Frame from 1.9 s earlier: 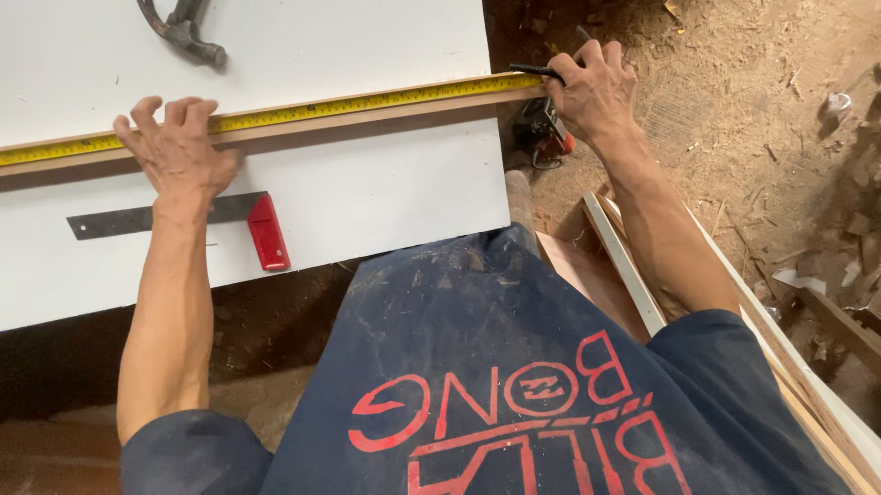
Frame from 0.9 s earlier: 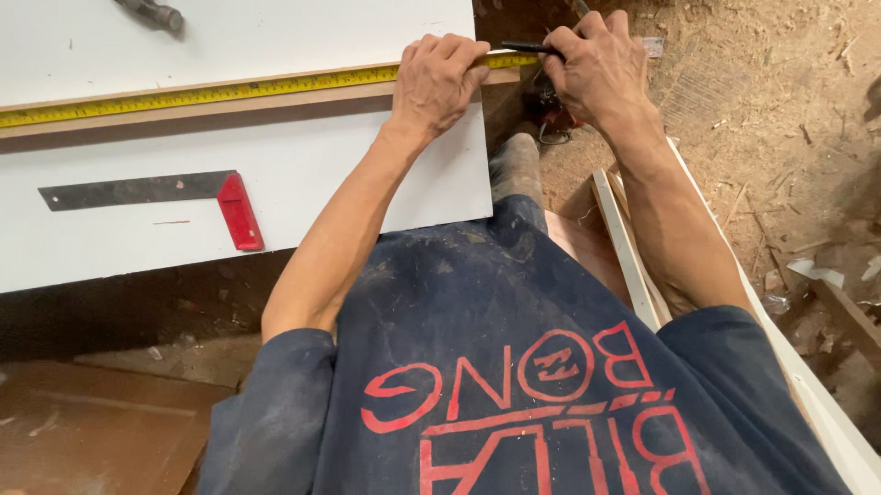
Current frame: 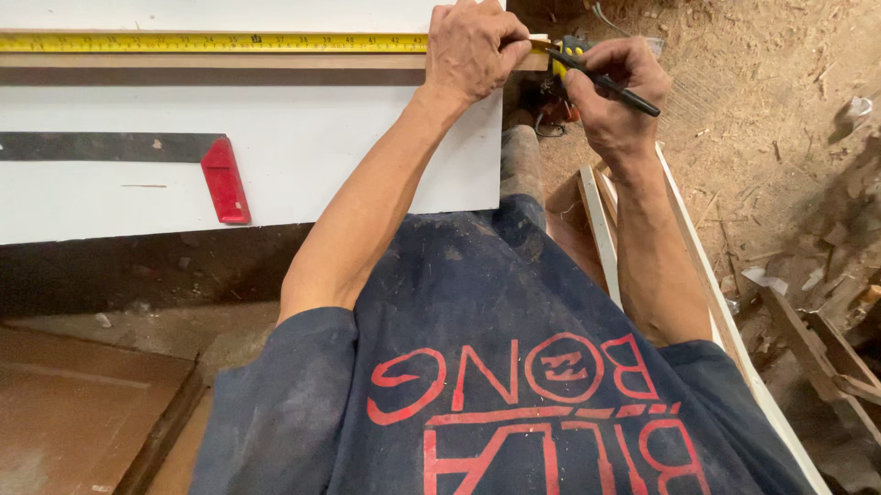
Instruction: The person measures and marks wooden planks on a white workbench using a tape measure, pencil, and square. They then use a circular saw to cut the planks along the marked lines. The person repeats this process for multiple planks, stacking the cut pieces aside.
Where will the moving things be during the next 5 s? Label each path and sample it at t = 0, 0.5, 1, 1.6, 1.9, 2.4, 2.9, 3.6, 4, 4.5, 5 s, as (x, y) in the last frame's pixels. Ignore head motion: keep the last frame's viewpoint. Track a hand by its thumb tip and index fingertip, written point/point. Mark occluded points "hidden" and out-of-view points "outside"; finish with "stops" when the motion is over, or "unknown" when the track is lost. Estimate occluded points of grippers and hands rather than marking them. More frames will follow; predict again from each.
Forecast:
yellow and black tape measure: (570, 58) (570, 56) (567, 55) (566, 54) (565, 56) (565, 60) (564, 60) (569, 63) (574, 55) (484, 151) (387, 169)
black marking pencil: (606, 83) (603, 81) (599, 82) (597, 84) (599, 84) (603, 83) (606, 81) (602, 11) (605, 21) (502, 59) (409, 94)
long narrow wooden plank: (262, 59) (255, 60) (255, 59) (256, 61) (269, 62) (310, 61) (307, 61) (212, 60) (155, 55) (141, 46) (141, 46)
left hand: (528, 45)/(520, 40) (528, 45)/(521, 42) (530, 44)/(523, 38) (530, 44)/(521, 39) (530, 44)/(524, 40) (533, 44)/(525, 36) (530, 41)/(524, 39) (526, 48)/(520, 46) (512, 48)/(491, 14) (280, 96)/(280, 103) (299, 135)/(294, 150)
right hand: (580, 69)/(594, 66) (578, 68)/(583, 65) (578, 65)/(577, 62) (576, 67)/(575, 64) (576, 70)/(575, 67) (581, 66)/(578, 66) (581, 66)/(579, 65) (547, 67)/(575, 33) (557, 42)/(573, 42) (462, 136)/(490, 113) (363, 175)/(395, 156)

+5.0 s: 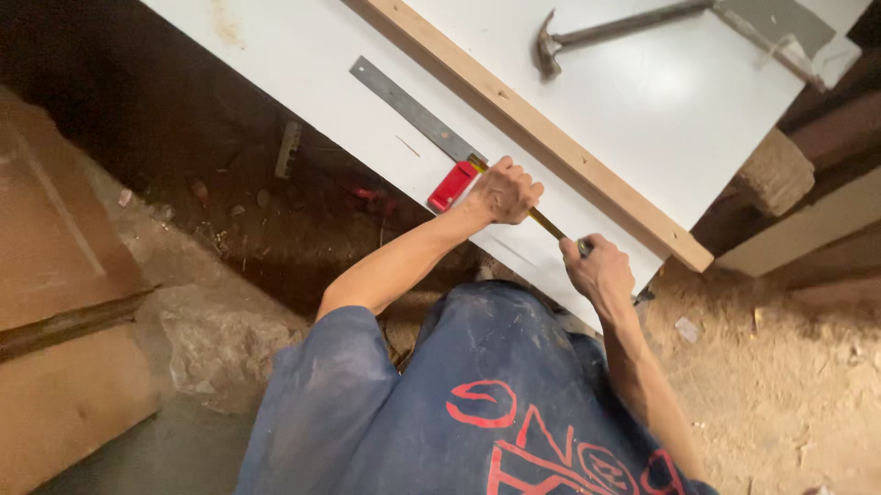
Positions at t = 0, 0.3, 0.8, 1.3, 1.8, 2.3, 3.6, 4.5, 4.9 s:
yellow and black tape measure: (584, 249) (556, 218) (536, 217) stops
black marking pencil: (622, 222) (582, 209) (590, 222) (630, 303) (624, 276) (649, 311) (680, 312) (699, 300) (699, 299)
try square with red handle: (440, 135) (437, 131) (427, 136) (685, 243) (687, 233) (691, 237) stops
long narrow wooden plank: (509, 107) (509, 107) (509, 107) (509, 107) (500, 95) (495, 87) (508, 92) (522, 99) (531, 101)
left hand: (527, 194)/(516, 198) (498, 203)/(486, 147) (455, 192)/(442, 168) (631, 279)/(652, 270) (636, 254)/(694, 251) (633, 256)/(684, 253) stops
right hand: (563, 242)/(580, 248) (531, 215)/(558, 220) (569, 219)/(591, 215) (653, 278)/(644, 275) (654, 253)/(645, 253) (682, 293)/(663, 289) (688, 298)/(670, 303) (680, 271)/(680, 293) (679, 270)/(680, 292)

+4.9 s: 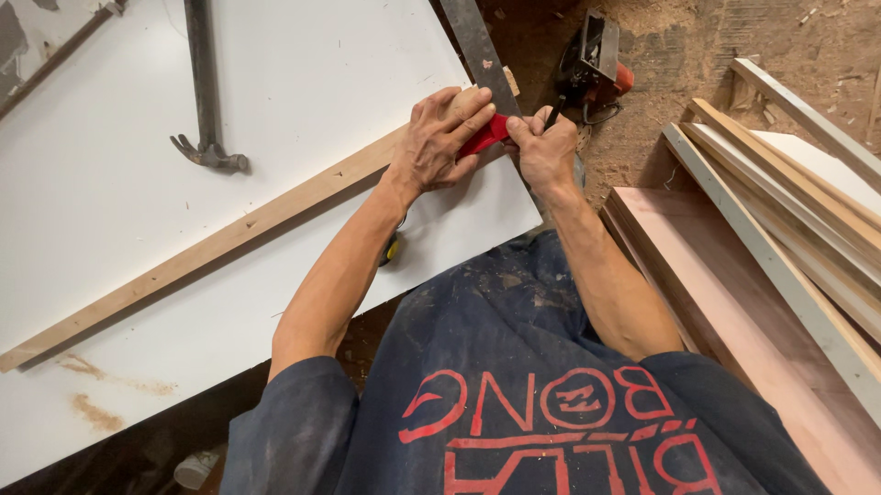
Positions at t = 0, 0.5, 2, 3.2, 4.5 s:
black marking pencil: (555, 113) (557, 114) (543, 106) (347, 221) hidden
try square with red handle: (489, 74) (489, 73) (488, 68) (276, 283) hidden
long narrow wooden plank: (259, 221) (257, 223) (257, 223) (300, 212) (300, 212)
left hand: (473, 160)/(491, 108) (473, 160)/(491, 106) (474, 158)/(492, 106) (332, 304)/(305, 303) (644, 101)/(631, 101)
right hand: (512, 117)/(534, 135) (514, 118)/(536, 133) (534, 97)/(533, 93) (362, 227)/(347, 213) (581, 126)/(581, 118)

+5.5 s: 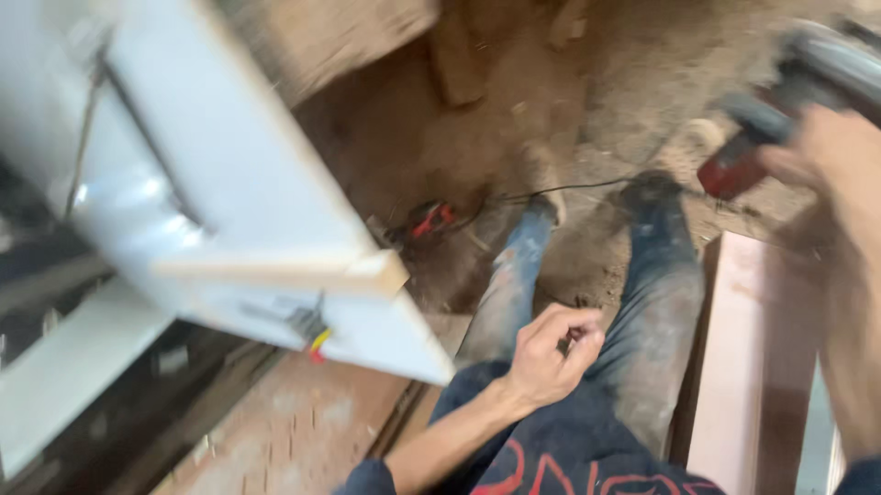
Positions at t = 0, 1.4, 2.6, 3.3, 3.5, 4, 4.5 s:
circular saw with red motor: (798, 103) (420, 383) (424, 358) stops
long narrow wooden plank: (282, 271) (260, 243) stops
left hand: (595, 331)/(594, 314) (368, 259)/(334, 237) (362, 259)/(340, 248) stops
right hand: (756, 163)/(791, 128) (314, 472)/(342, 444) (323, 462)/(351, 427) stops

